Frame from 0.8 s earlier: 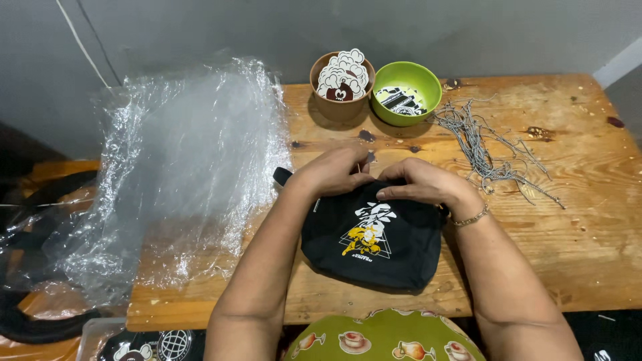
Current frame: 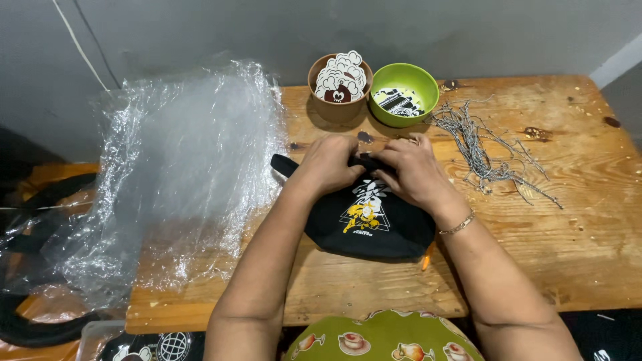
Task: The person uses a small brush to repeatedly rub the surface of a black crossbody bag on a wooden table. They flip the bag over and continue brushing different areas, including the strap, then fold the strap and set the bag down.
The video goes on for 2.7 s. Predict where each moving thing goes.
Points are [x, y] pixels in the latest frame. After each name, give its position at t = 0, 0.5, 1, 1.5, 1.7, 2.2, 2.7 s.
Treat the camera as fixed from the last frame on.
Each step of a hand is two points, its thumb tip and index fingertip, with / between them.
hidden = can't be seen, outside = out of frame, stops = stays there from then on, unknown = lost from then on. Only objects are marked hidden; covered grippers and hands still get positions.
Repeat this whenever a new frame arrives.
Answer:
black crossbody bag with white and yellow print: [368, 212] [363, 220] [363, 223] [365, 227] [364, 229] [364, 226] [364, 214]
left hand: [361, 170]/[353, 160] [361, 169]/[351, 167] [370, 170]/[364, 164] [365, 179]/[355, 176] [365, 182]/[354, 179] [362, 180]/[360, 175] [364, 176]/[370, 157]
right hand: [375, 174]/[374, 161] [366, 178]/[366, 161] [370, 185]/[375, 185] [362, 186]/[355, 174] [360, 190]/[356, 175] [377, 195]/[372, 179] [393, 194]/[391, 147]

